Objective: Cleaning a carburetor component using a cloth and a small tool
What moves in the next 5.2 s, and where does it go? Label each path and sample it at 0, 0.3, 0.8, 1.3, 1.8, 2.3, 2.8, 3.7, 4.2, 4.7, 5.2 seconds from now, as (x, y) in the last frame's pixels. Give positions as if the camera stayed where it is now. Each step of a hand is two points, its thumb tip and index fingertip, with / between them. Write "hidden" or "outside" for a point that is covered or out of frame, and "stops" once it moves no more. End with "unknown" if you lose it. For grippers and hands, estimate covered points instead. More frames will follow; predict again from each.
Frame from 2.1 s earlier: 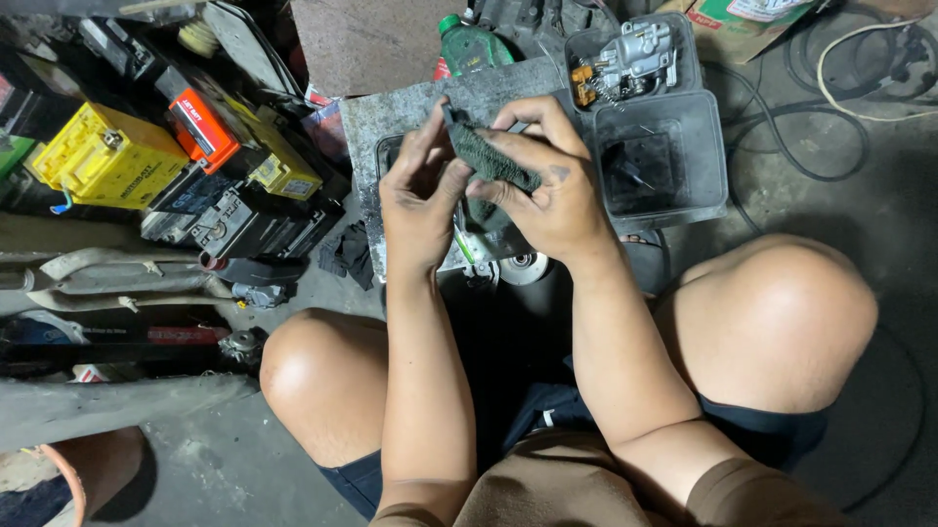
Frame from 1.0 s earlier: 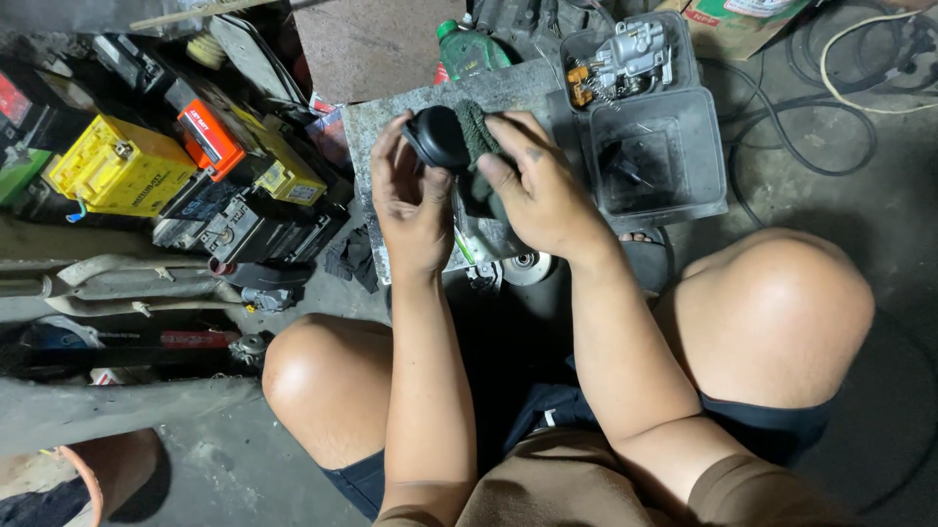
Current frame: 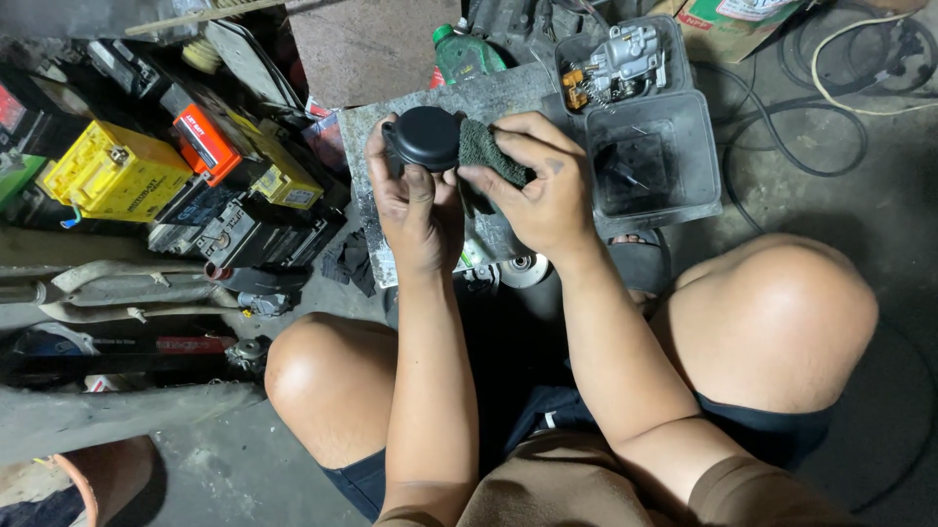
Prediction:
black round carburetor cap: (427, 138) (433, 134) (434, 129) (430, 131) (453, 138) (497, 171) (472, 160) (444, 146) (433, 148) (455, 158) (463, 154)
dark green cloth: (488, 155) (489, 156) (478, 153) (448, 156) (456, 179) (498, 200) (503, 166) (503, 161) (508, 187) (498, 168) (491, 173)
left hand: (413, 167)/(389, 127) (420, 163)/(393, 128) (433, 149)/(402, 142) (446, 150)/(414, 143) (471, 174)/(437, 121) (510, 208)/(489, 141) (481, 198)/(450, 141) (443, 178)/(404, 135) (409, 181)/(395, 123) (435, 192)/(428, 126) (464, 182)/(447, 128)
right hand: (461, 162)/(489, 150) (471, 160)/(492, 152) (479, 153)/(484, 141) (452, 157)/(462, 132) (468, 163)/(470, 127) (507, 137)/(502, 128) (486, 175)/(491, 119) (461, 176)/(495, 143) (494, 181)/(509, 155) (491, 173)/(478, 116) (484, 168)/(475, 124)

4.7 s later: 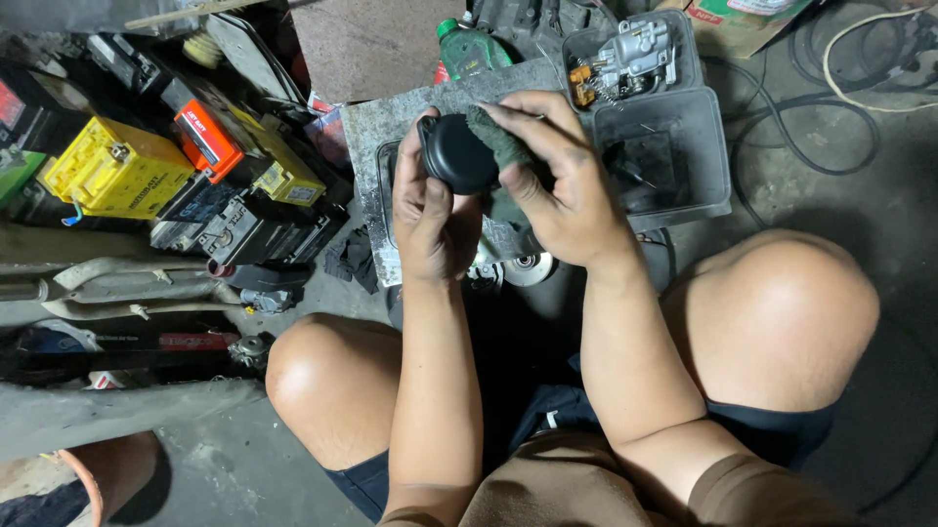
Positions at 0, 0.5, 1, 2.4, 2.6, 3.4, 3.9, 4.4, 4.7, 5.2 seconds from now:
black round carburetor cap: (459, 152) (467, 149) (486, 172) (514, 139) (576, 102) (614, 67) (578, 116) (544, 163) (514, 163) (450, 163)
dark green cloth: (507, 164) (499, 169) (509, 174) (563, 179) (563, 179) (512, 154) (528, 231) (508, 243) (601, 264) (520, 199)
left hand: (439, 187)/(431, 119) (467, 177)/(451, 122) (488, 183)/(484, 135) (486, 172)/(482, 95) (515, 167)/(507, 91) (486, 127)/(445, 122) (499, 157)/(513, 78) (564, 244)/(553, 106) (548, 226)/(519, 106) (480, 235)/(442, 92)
right hand: (496, 168)/(483, 110) (489, 163)/(480, 118) (497, 150)/(486, 120) (480, 201)/(510, 94) (575, 144)/(555, 54) (692, 49)/(584, 31) (660, 46)/(537, 117) (576, 81)/(517, 155) (605, 76)/(530, 139) (523, 131)/(526, 135)

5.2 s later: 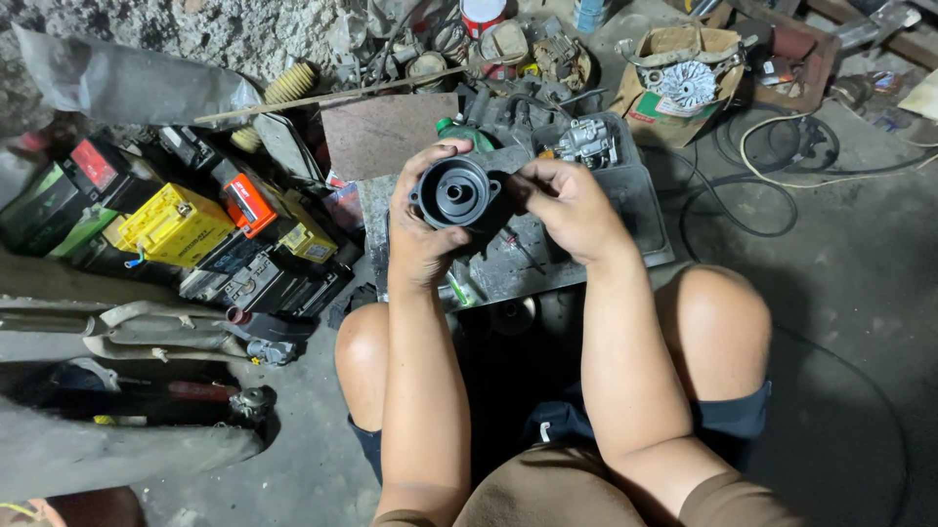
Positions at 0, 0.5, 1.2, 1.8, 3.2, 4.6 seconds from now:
dark green cloth: (503, 198) (537, 173) (504, 209) (496, 203) (471, 223) (489, 203)
left hand: (476, 241)/(450, 150) (483, 214)/(444, 152) (481, 208)/(452, 158) (457, 202)/(474, 185) (471, 218)/(452, 164) (439, 199)/(460, 191)
right hand: (506, 188)/(508, 192) (570, 132)/(558, 133) (484, 194)/(487, 170) (478, 181)/(478, 174) (482, 219)/(461, 185) (500, 198)/(469, 180)

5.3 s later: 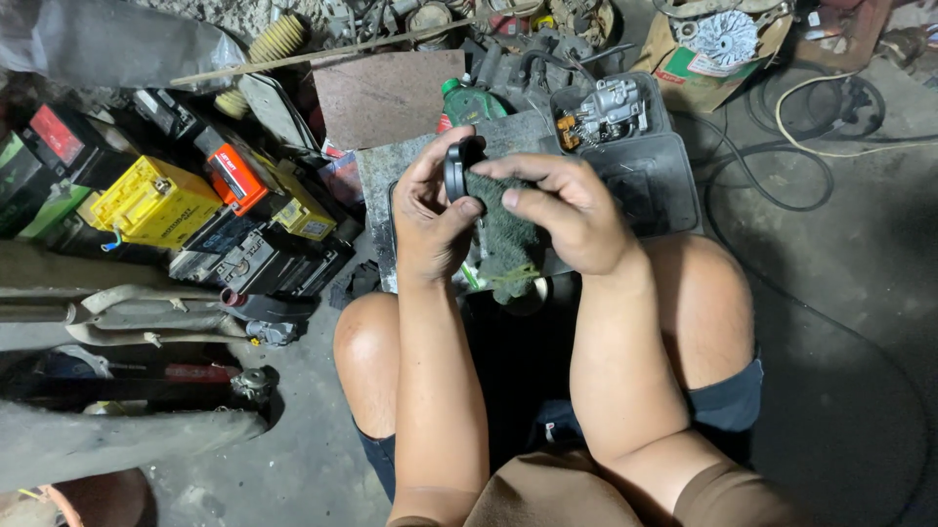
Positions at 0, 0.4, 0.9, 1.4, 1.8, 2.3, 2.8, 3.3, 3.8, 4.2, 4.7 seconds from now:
black round carburetor cap: (462, 168) (455, 166) (458, 168) (471, 183) (442, 169) (450, 163) (444, 164) (445, 187) (454, 173) (427, 199) (428, 193)
dark green cloth: (507, 231) (494, 224) (491, 201) (509, 182) (485, 206) (501, 229) (486, 216) (495, 190) (499, 242) (513, 189) (486, 199)
left hand: (479, 207)/(460, 134) (473, 199)/(454, 135) (492, 196)/(464, 145) (501, 212)/(470, 154) (425, 191)/(446, 151) (460, 195)/(449, 133) (429, 183)/(448, 143) (391, 192)/(442, 175) (459, 197)/(460, 152) (365, 212)/(443, 161) (374, 217)/(435, 157)
right hand: (506, 200)/(484, 175) (486, 206)/(466, 185) (502, 188)/(464, 167) (506, 171)/(482, 142) (487, 192)/(456, 162) (492, 208)/(475, 185) (486, 205)/(463, 192) (492, 183)/(472, 160) (489, 219)/(476, 207) (531, 170)/(520, 147) (475, 194)/(462, 167)

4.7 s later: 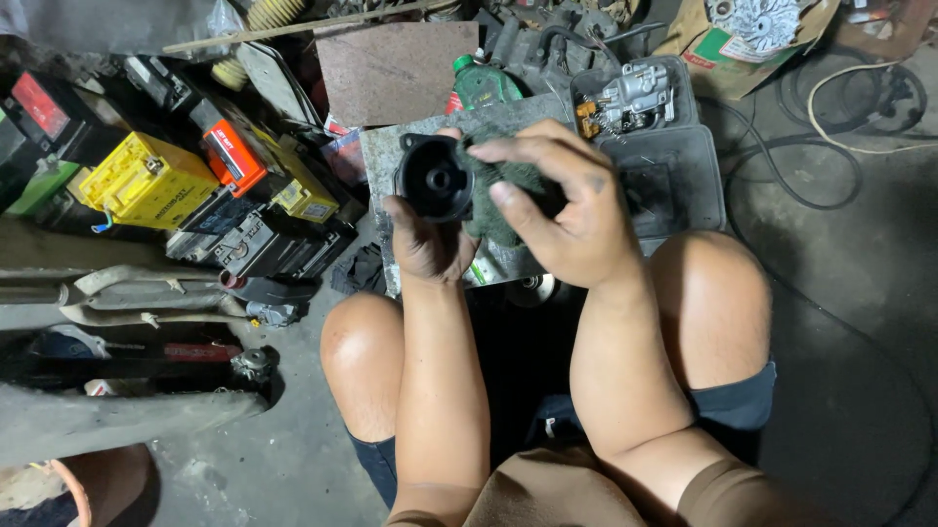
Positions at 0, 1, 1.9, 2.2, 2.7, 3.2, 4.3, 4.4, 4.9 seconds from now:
black round carburetor cap: (437, 177) (456, 155) (468, 161) (461, 157) (438, 143) (488, 163) (495, 163) (487, 160) (454, 150)
dark green cloth: (501, 190) (506, 218) (510, 175) (514, 185) (502, 183) (516, 175) (520, 207) (514, 204) (521, 182)
left hand: (379, 202)/(445, 138) (475, 184)/(449, 129) (498, 184)/(430, 120) (481, 181)/(405, 139) (435, 163)/(410, 113) (516, 199)/(491, 131) (513, 195)/(483, 133) (506, 191)/(474, 129) (460, 184)/(409, 126)
right hand: (490, 184)/(477, 154) (496, 189)/(490, 163) (512, 160)/(486, 141) (507, 163)/(486, 143) (491, 183)/(473, 162) (511, 161)/(497, 139) (518, 146)/(507, 139) (509, 154)/(504, 143) (494, 171)/(503, 152)

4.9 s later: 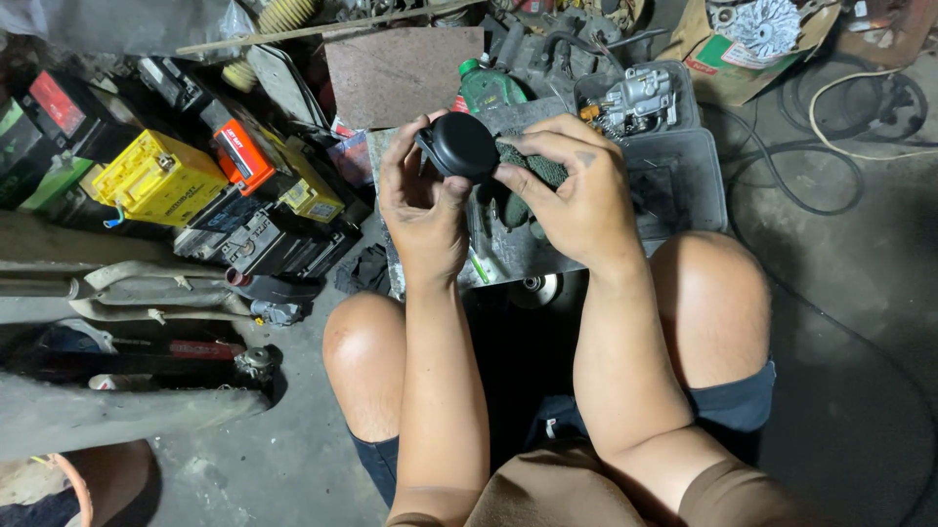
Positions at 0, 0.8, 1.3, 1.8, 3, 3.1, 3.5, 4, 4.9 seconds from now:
black round carburetor cap: (460, 146) (485, 161) (470, 147) (501, 166) (430, 150) (431, 160) (406, 129) (419, 134) (512, 132)
dark green cloth: (526, 179) (527, 173) (506, 183) (527, 183) (504, 175) (507, 169) (513, 165) (524, 192) (511, 210)
left hand: (466, 180)/(415, 121) (487, 190)/(469, 127) (487, 176)/(459, 118) (519, 198)/(496, 127) (389, 192)/(399, 104) (385, 204)/(404, 112) (383, 150)/(375, 116) (405, 145)/(387, 122) (426, 134)/(445, 107)
right hand: (500, 168)/(509, 149) (506, 153)/(504, 120) (497, 171)/(481, 150) (510, 159)/(506, 133) (530, 143)/(535, 115) (544, 137)/(545, 108) (537, 120)/(542, 100) (526, 190)/(533, 179) (549, 135)/(513, 132)

